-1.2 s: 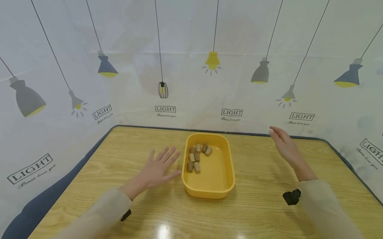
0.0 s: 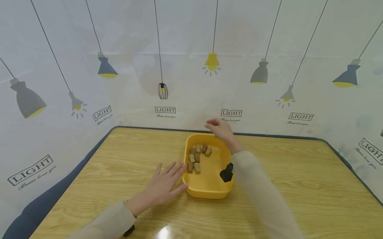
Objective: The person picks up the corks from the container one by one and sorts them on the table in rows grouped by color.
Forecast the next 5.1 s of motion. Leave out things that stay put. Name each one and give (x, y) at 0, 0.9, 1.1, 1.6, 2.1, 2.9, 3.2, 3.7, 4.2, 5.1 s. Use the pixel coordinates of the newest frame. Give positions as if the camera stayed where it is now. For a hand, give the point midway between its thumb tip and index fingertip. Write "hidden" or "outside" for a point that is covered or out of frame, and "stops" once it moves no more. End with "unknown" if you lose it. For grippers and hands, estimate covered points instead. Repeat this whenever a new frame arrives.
light tan cork: (208, 152) (208, 153) (208, 152) (208, 152) (208, 148) (216, 137) (226, 141) (239, 149) (244, 155) (244, 157)
right hand: (206, 123) (206, 143) (207, 147) (208, 150) (208, 147) (215, 136) (224, 139) (237, 147) (241, 153) (243, 151)

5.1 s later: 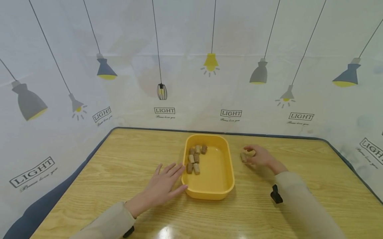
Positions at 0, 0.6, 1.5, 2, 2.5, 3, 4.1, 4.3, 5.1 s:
light tan cork: (196, 169) (196, 169) (196, 169) (196, 169) (196, 169) (196, 169) (197, 162) (199, 156) (220, 151)
right hand: (243, 152) (227, 138) (192, 143) (195, 158) (197, 163) (196, 166) (197, 158) (198, 154) (218, 147)

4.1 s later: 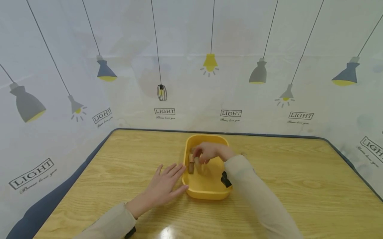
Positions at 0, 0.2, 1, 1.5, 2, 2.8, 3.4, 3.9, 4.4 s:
light tan cork: (197, 162) (199, 157) (221, 151) (238, 152) (250, 158) (253, 157) stops
right hand: (197, 159) (199, 154) (218, 147) (235, 149) (247, 155) (251, 154) (251, 153) (245, 138) (216, 129)

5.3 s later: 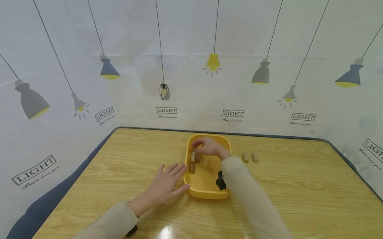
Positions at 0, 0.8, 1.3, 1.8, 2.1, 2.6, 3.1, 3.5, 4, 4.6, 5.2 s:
light tan cork: (193, 158) (193, 158) (193, 158) (195, 153) (198, 149) (213, 145) (233, 145) (245, 147) (256, 154) (265, 157) (267, 158)
right hand: (193, 147) (194, 155) (193, 155) (195, 150) (199, 145) (212, 143) (231, 143) (242, 146) (253, 151) (263, 155) (265, 154)

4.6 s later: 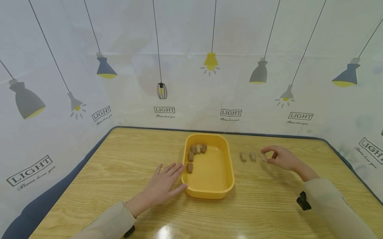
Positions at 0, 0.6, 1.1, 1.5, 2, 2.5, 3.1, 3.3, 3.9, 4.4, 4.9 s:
right hand: (260, 154) (262, 153) (262, 152) (261, 148) (233, 133) (208, 134) (200, 135) (198, 138) (198, 146) stops

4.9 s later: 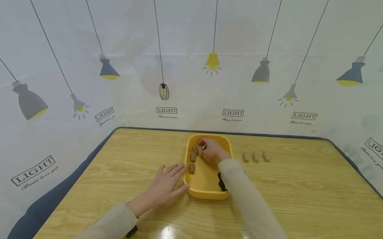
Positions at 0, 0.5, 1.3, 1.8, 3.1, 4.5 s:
light tan cork: (200, 150) (209, 133) (233, 140) (256, 150) (279, 158) (277, 157)
right hand: (200, 148) (208, 132) (231, 138) (252, 147) (276, 154) (258, 136)

